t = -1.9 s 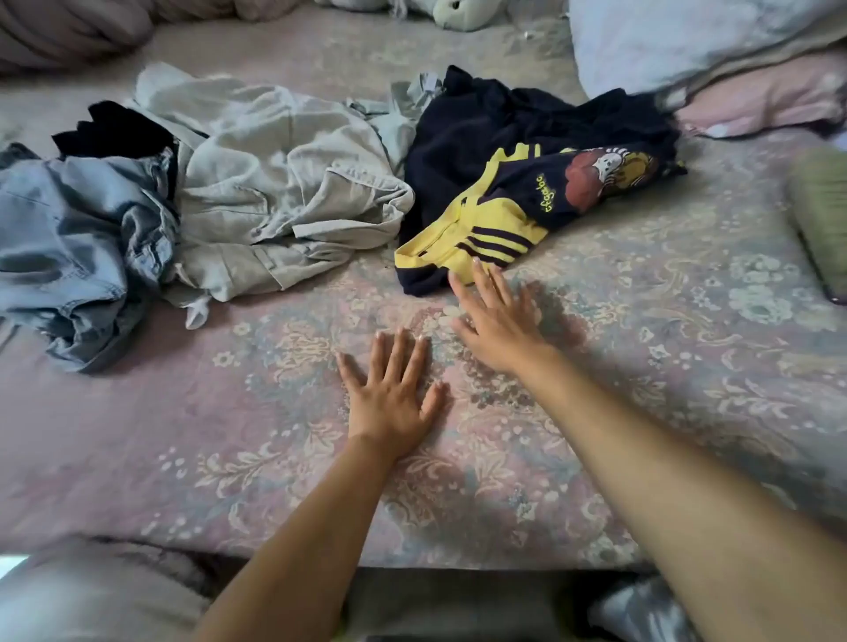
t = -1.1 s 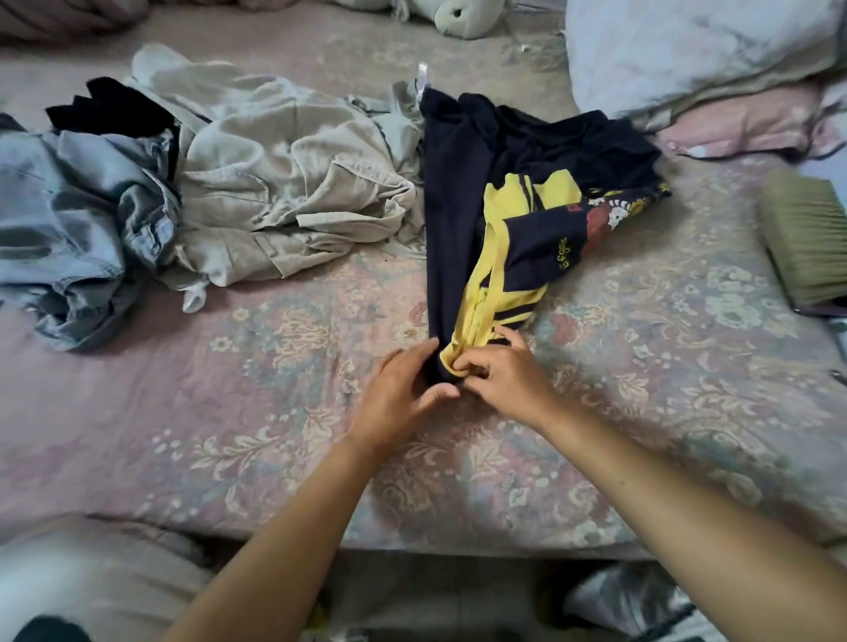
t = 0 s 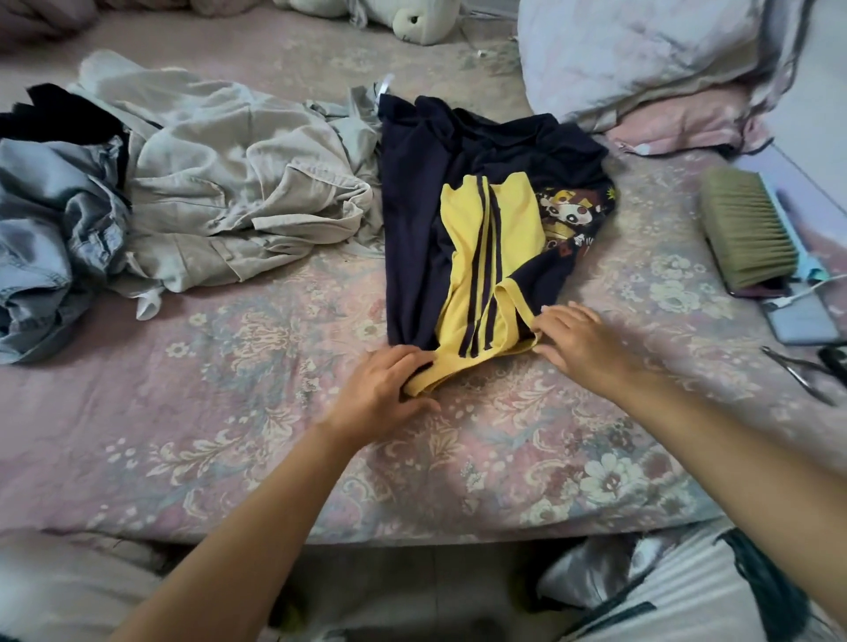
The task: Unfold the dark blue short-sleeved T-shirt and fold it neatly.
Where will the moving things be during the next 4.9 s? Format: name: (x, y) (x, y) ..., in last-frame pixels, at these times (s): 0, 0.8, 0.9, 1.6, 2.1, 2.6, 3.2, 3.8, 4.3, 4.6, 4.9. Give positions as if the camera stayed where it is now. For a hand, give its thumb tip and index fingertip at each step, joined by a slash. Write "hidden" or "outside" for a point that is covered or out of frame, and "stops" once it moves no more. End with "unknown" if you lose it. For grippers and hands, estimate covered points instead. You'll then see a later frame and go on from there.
navy T-shirt with yellow sleeves: (487, 232) (496, 234) (499, 237) (505, 227) (578, 30) (595, 73) (495, 267) (493, 268) (491, 262) (535, 136) outside
left hand: (439, 398)/(429, 356) (497, 361)/(482, 336) (504, 370)/(491, 332) (493, 258)/(487, 261) outside unknown
right hand: (545, 358)/(533, 326) (612, 342)/(607, 334) (618, 339)/(615, 329) (614, 298)/(607, 288) outside outside (623, 169)/(600, 161) (535, 357)/(545, 326) (674, 203)/(673, 206) outside outside

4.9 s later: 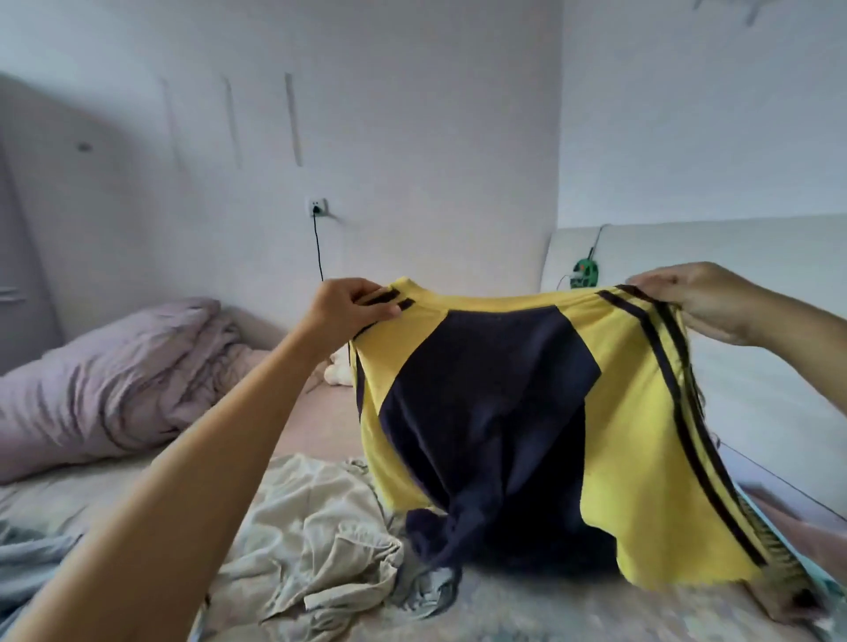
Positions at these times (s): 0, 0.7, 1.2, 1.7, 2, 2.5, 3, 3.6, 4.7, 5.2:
navy T-shirt with yellow sleeves: (523, 437) (487, 461) outside outside outside outside outside (567, 553) (426, 358) (411, 329)
left hand: (398, 306)/(392, 303) (409, 290)/(406, 314) outside (561, 577)/(576, 573) (640, 587)/(672, 593) outside (732, 625)/(723, 622) (515, 363)/(492, 361) (258, 140)/(260, 130) (232, 82)/(243, 100)
right hand: (631, 288)/(619, 290) (577, 317)/(577, 315) outside outside outside outside outside (724, 398)/(730, 413) (592, 87)/(582, 104) (552, 80)/(563, 84)

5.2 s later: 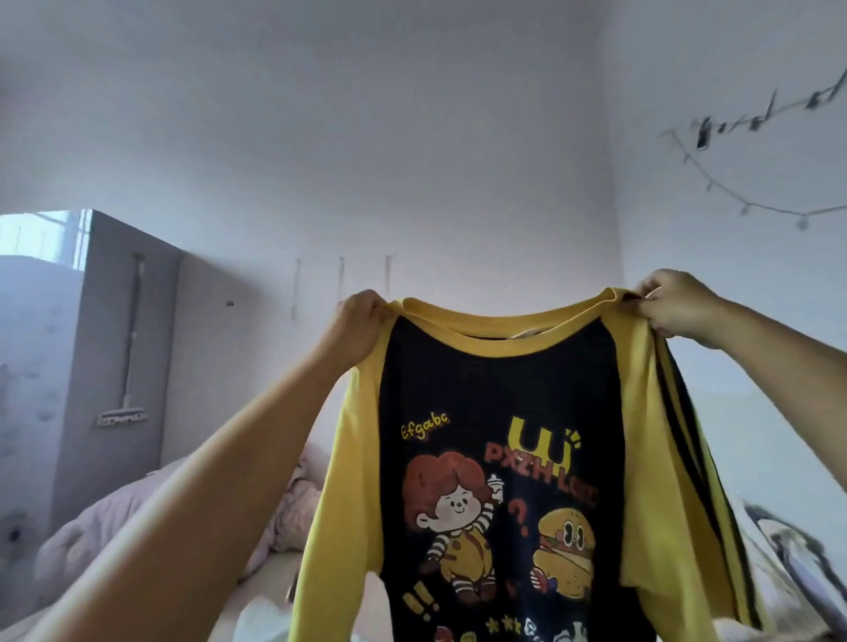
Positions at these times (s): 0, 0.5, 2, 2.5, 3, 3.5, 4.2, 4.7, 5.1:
navy T-shirt with yellow sleeves: (503, 516) (523, 525) (516, 563) outside outside outside outside outside outside
left hand: (381, 307)/(385, 317) (398, 354)/(383, 350) (310, 209)/(310, 247) (349, 399)/(341, 404) (411, 604)/(407, 605) outside outside outside outside
right hand: (625, 305)/(635, 308) (654, 290)/(635, 305) (747, 209)/(751, 232) (671, 404)/(687, 416) (626, 631)/(635, 638) outside outside outside outside

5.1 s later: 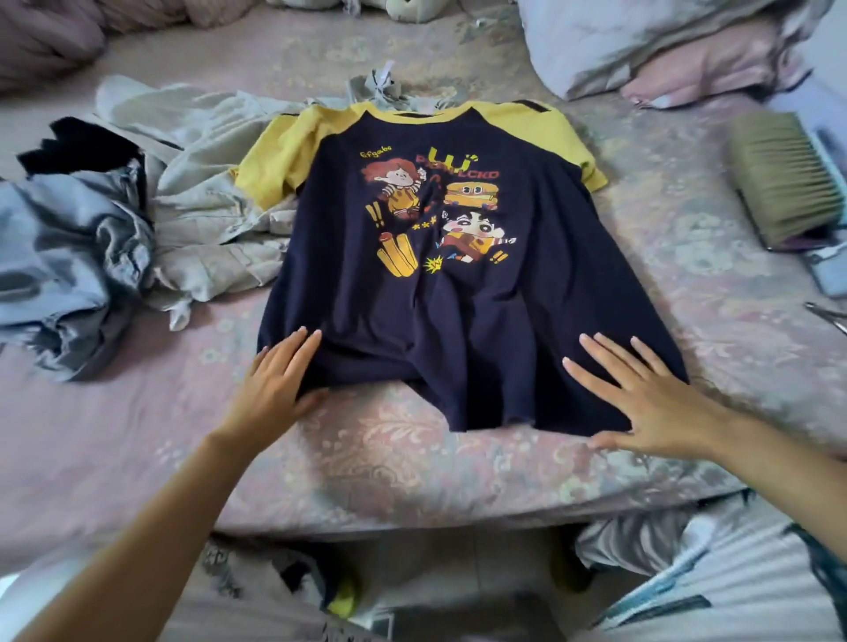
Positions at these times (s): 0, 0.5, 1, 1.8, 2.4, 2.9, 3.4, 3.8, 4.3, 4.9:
navy T-shirt with yellow sleeves: (450, 265) (444, 270) (445, 262) (458, 251) (444, 264) (445, 275) (445, 273) (451, 282) (456, 291) (456, 291)
left hand: (320, 394)/(313, 338) (283, 387)/(281, 375) (314, 374)/(305, 353) (294, 325)/(285, 337) (256, 436)/(254, 424) (210, 439)/(219, 431) (170, 475)/(166, 437) (183, 491)/(197, 458) unknown
right hand: (584, 424)/(572, 357) (656, 362)/(634, 348) (651, 338)/(652, 309) (680, 287)/(691, 312) (719, 351)/(713, 352) (768, 405)/(733, 382) (793, 403)/(778, 384) (796, 430)/(774, 404) unknown

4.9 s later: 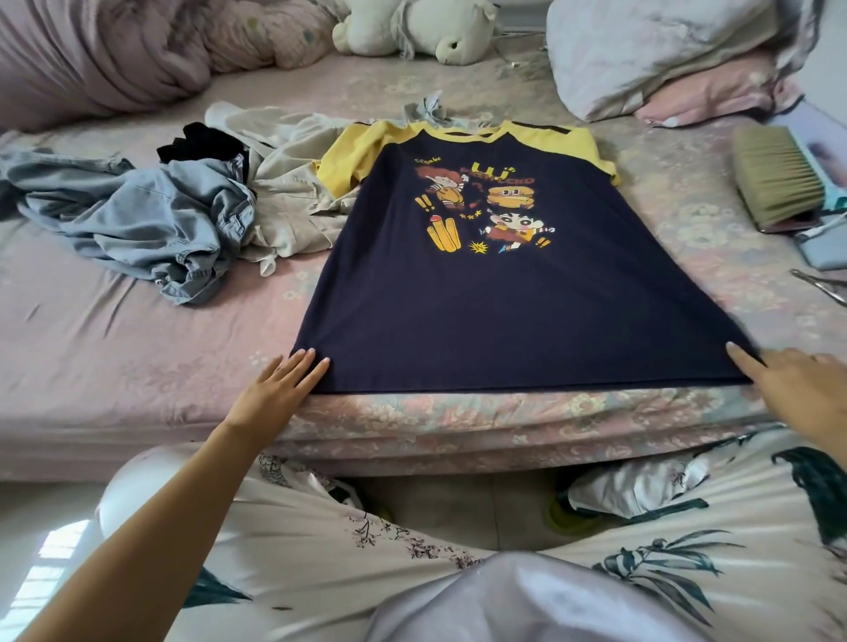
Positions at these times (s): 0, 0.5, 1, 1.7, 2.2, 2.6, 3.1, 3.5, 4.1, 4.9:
navy T-shirt with yellow sleeves: (492, 258) (492, 258) (492, 258) (492, 258) (481, 257) (481, 247) (477, 240) (474, 240) (487, 224) (490, 227)
left hand: (256, 424)/(316, 362) (248, 425)/(300, 374) (459, 345)/(454, 312) (533, 225)/(527, 204) (529, 233)/(522, 219) (528, 233)/(521, 222) (528, 232)/(521, 222) (528, 230)/(520, 221) (595, 184)/(584, 170) (602, 191)/(594, 176)
right hand: (756, 387)/(719, 337) (788, 384)/(737, 351) (512, 335)/(516, 307) (592, 190)/(600, 180) (582, 158)/(585, 159) (652, 147)/(662, 139) (652, 134)/(651, 153) (633, 144)/(645, 156) (677, 136)/(673, 138) (670, 138)/(693, 138)

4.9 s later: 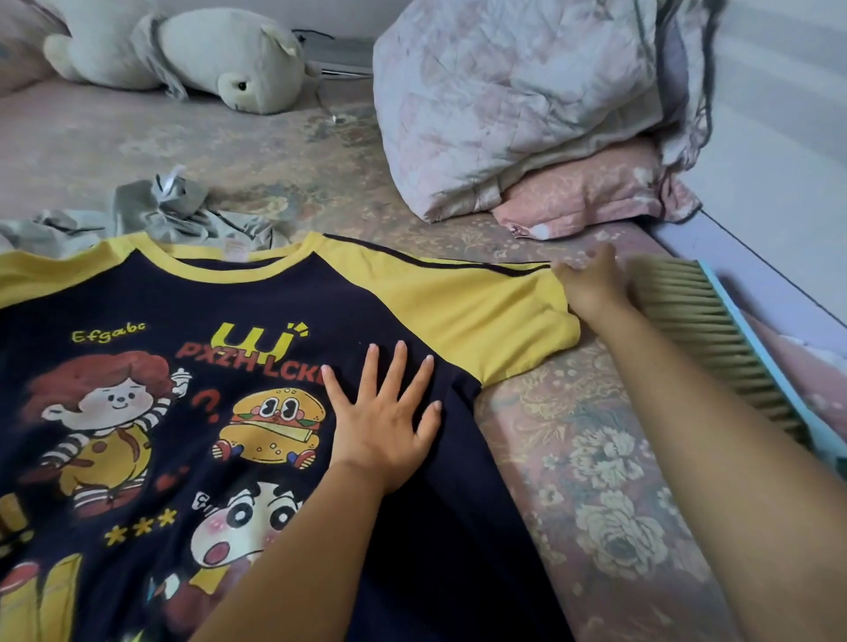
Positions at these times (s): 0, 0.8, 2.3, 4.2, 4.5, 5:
navy T-shirt with yellow sleeves: (205, 510) (199, 585) outside (201, 595) (215, 581) (215, 581)
left hand: (436, 403)/(429, 349) (614, 641)/(620, 551) outside (400, 419)/(384, 369) (232, 326)/(239, 342) (194, 323)/(176, 287)
right hand: (542, 268)/(574, 263) (576, 341)/(594, 328) outside (521, 289)/(520, 283) (208, 376)/(207, 341) (349, 428)/(375, 379)

